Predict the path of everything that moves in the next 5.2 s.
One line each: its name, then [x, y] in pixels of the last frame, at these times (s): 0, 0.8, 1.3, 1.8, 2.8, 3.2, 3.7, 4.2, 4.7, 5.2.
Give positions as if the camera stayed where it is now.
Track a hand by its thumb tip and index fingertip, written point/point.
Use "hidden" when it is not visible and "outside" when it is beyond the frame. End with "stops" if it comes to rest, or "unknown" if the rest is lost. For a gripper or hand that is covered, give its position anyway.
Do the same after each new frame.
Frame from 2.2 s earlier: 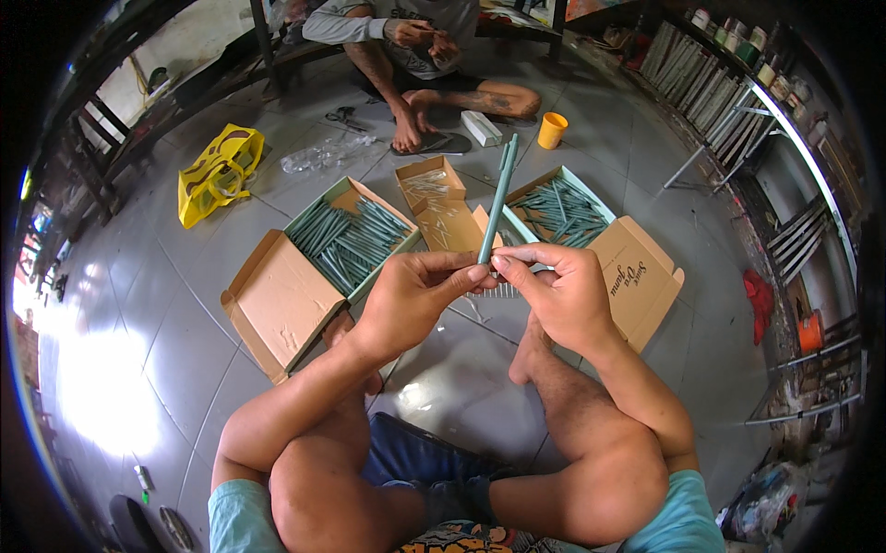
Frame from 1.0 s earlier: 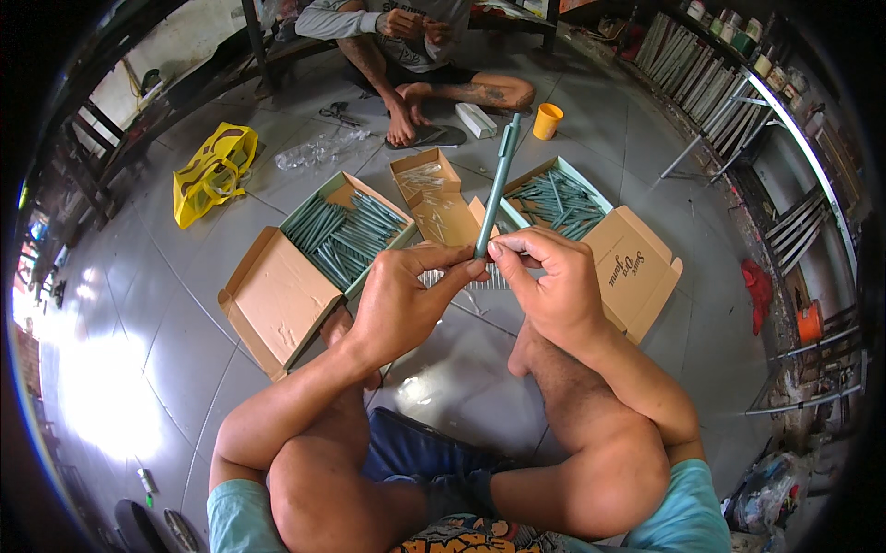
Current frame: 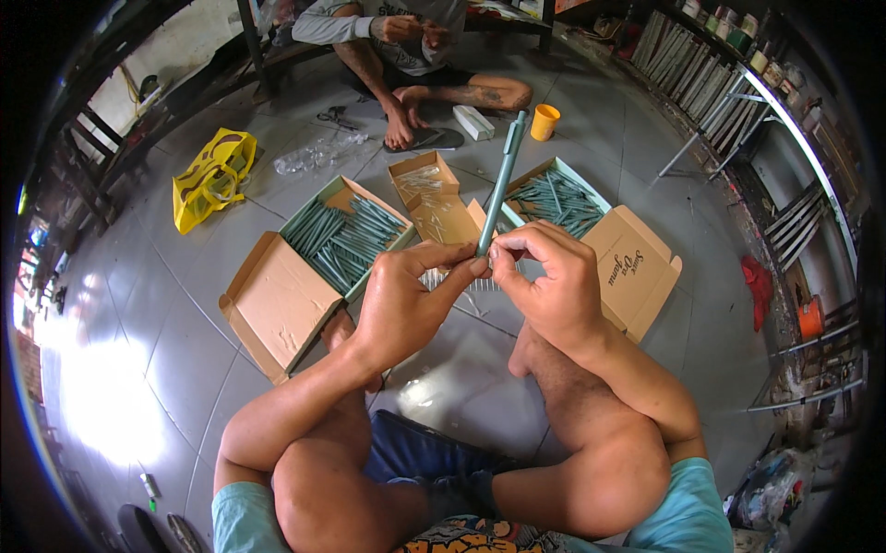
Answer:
teal pen: [501, 185] [498, 183] [501, 186] [494, 184] [505, 196] [509, 197] stops
left hand: [478, 268]/[473, 249] [481, 270]/[477, 248] [483, 265]/[488, 249] [477, 254]/[485, 254] [472, 253]/[486, 264] stops

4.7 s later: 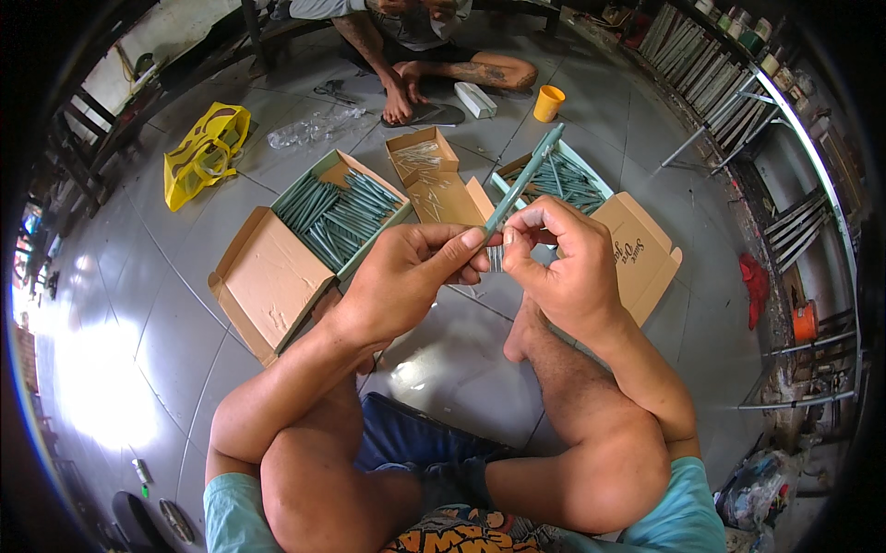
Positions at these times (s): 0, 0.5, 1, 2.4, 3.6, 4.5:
teal pen: [523, 181] [519, 179] [496, 150] [520, 163] [522, 174] [525, 185]
left hand: [476, 235]/[492, 244] [475, 234]/[491, 241] [469, 221]/[485, 235] [476, 225]/[494, 225] [474, 232]/[492, 236] [473, 237]/[492, 247]
right hand: [507, 240]/[519, 233] [507, 231]/[515, 225] [499, 214]/[492, 209] [510, 211]/[506, 212] [527, 203]/[530, 202] [543, 199]/[546, 196]

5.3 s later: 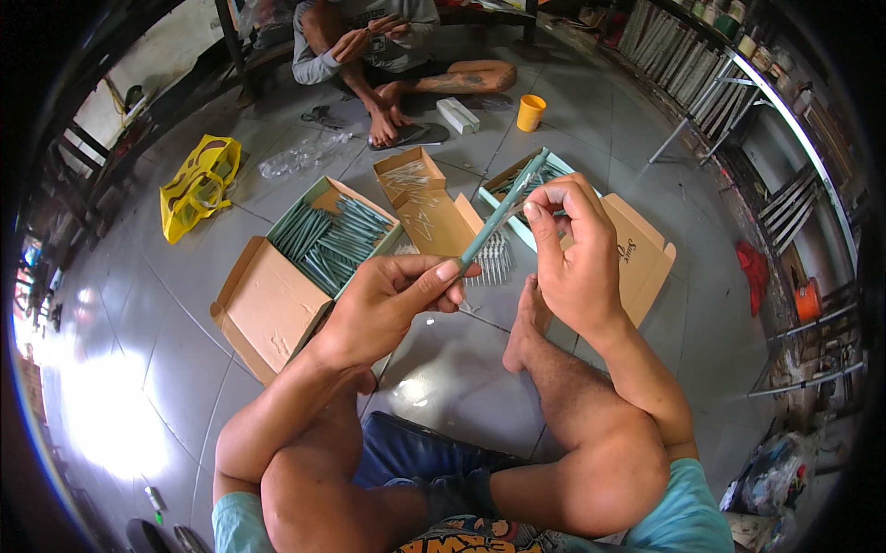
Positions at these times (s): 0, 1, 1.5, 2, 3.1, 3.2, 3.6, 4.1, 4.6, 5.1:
teal pen: [501, 212] [500, 227] [496, 232] [494, 238] [488, 249] [489, 249] [485, 252] [482, 257] [480, 262] [478, 268]
clear plastic film strip: [523, 192] [527, 201] [527, 204] [530, 205] [532, 210] [533, 211] [534, 212] [537, 213] [543, 211] [550, 211]
left hand: [451, 266]/[468, 273] [448, 277]/[464, 288] [443, 283]/[458, 294] [439, 289]/[453, 302] [432, 298]/[445, 311] [433, 298]/[446, 312] [430, 302]/[446, 311] [426, 307]/[440, 318] [422, 311]/[435, 321] [419, 316]/[431, 326]
right hand: [532, 206]/[537, 205] [544, 203]/[550, 200] [549, 200]/[552, 201] [555, 199]/[558, 199] [563, 198]/[566, 198] [565, 198]/[568, 198] [565, 197]/[570, 199] [571, 197]/[575, 196] [577, 195]/[580, 194] [580, 194]/[584, 193]

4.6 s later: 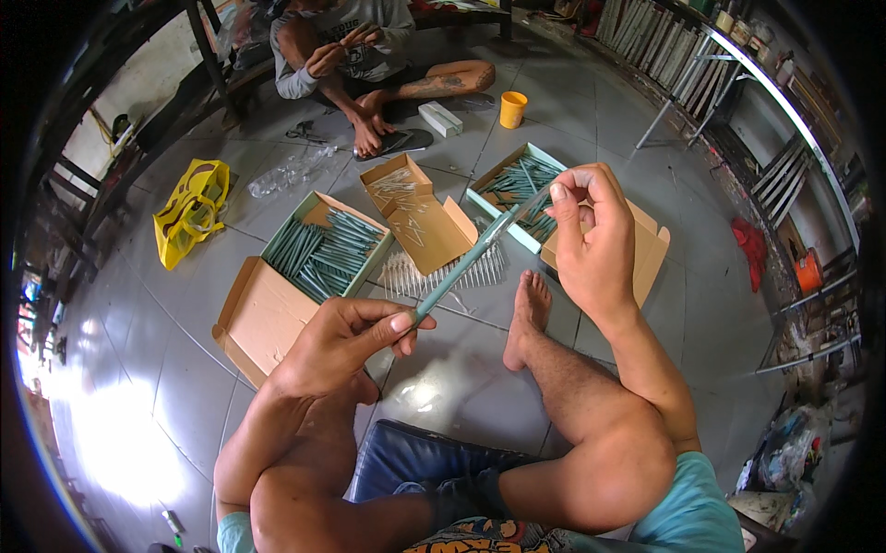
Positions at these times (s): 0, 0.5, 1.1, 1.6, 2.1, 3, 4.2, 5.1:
teal pen: [464, 265] [463, 271] [460, 276] [458, 277] [455, 283] [454, 285] [419, 240] [411, 238]
clear plastic film strip: [523, 209] [530, 207] [537, 205] [542, 201] [546, 202] [553, 201] hidden hidden
left hand: [409, 318]/[425, 327] [407, 323]/[421, 332] [401, 330]/[420, 335] [397, 331]/[414, 338] [396, 335]/[414, 342] [394, 338]/[410, 346] [367, 313]/[403, 315] [365, 309]/[404, 308]
right hand: [556, 189]/[560, 188] [560, 188]/[563, 186] [565, 186]/[568, 185] [568, 185]/[573, 185] [572, 186]/[577, 186] [582, 183]/[584, 183] [470, 384]/[466, 377] [450, 395]/[439, 391]

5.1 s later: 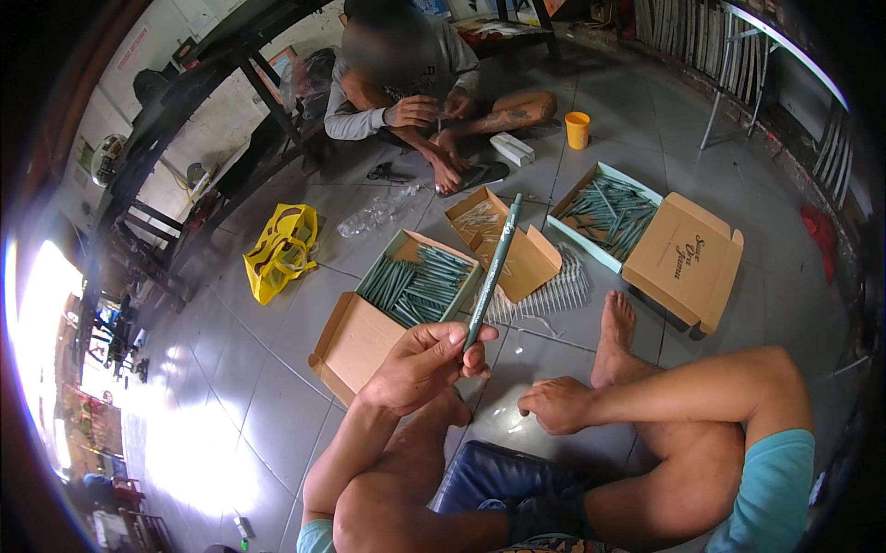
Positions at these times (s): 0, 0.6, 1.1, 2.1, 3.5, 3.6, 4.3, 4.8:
teal pen: [494, 271] [497, 262] [573, 268] hidden hidden hidden hidden hidden
left hand: [457, 335]/[491, 333] [460, 322]/[491, 319] [550, 297]/[545, 302] [598, 245]/[592, 243] [500, 387]/[505, 380] [498, 386]/[502, 375] [505, 355]/[502, 352] [520, 360]/[523, 370]
right hand: [537, 414]/[527, 411] [533, 434]/[534, 422] [560, 429]/[542, 427] [558, 421]/[550, 407] [583, 390]/[574, 384] [582, 389]/[575, 376] [517, 361]/[520, 363] [521, 364]/[525, 360]

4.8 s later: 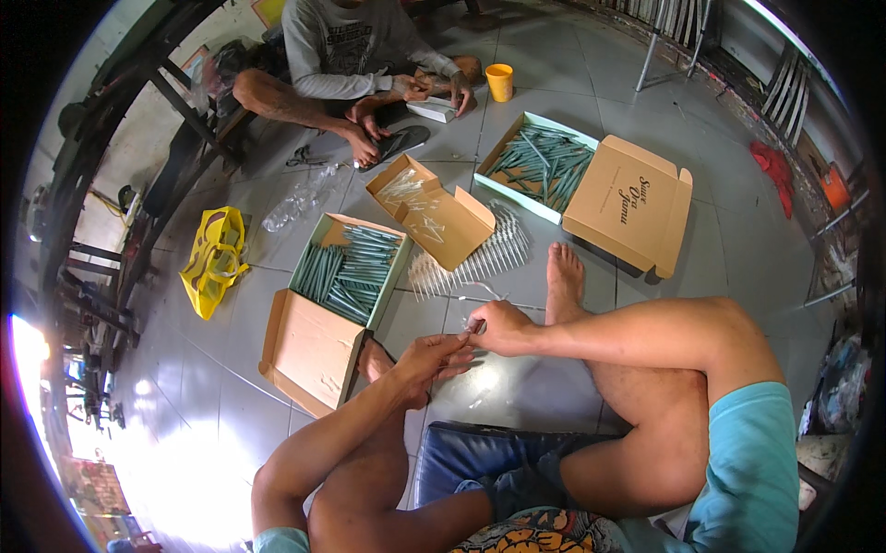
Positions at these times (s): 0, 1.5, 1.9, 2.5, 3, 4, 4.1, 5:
left hand: [463, 335]/[470, 344] [453, 335]/[458, 337] [455, 335]/[461, 337] [454, 335]/[463, 332] [443, 328]/[450, 328] [436, 320]/[442, 326] [436, 319]/[442, 325] [457, 341]/[463, 336]
right hand: [466, 338]/[470, 332] [461, 346]/[465, 325] [462, 343]/[464, 325] [466, 338]/[468, 333] [477, 340]/[477, 333] [494, 314]/[509, 286] [501, 318]/[515, 290] [485, 360]/[489, 316]

